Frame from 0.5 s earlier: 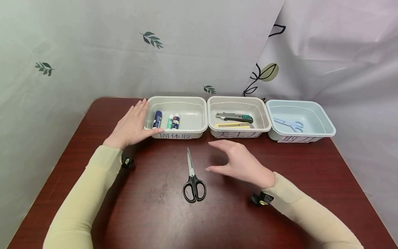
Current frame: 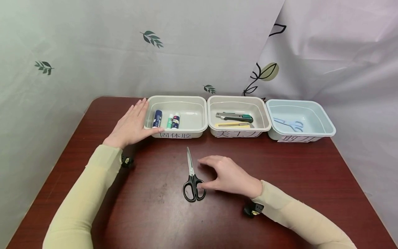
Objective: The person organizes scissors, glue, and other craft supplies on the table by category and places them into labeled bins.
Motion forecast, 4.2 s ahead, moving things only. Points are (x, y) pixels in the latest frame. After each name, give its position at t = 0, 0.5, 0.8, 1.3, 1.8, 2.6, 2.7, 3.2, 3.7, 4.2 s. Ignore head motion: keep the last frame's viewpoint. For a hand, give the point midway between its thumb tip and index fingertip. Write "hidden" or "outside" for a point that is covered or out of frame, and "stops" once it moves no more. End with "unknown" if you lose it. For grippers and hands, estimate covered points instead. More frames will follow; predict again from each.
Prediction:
black-handled scissors: (193, 178) (193, 178) (190, 178) (187, 177) (193, 171) (204, 162) (207, 162) (217, 164) (228, 149) (254, 122)
right hand: (195, 175) (189, 186) (186, 188) (182, 189) (195, 178) (210, 166) (213, 167) (225, 169) (235, 153) (262, 128)

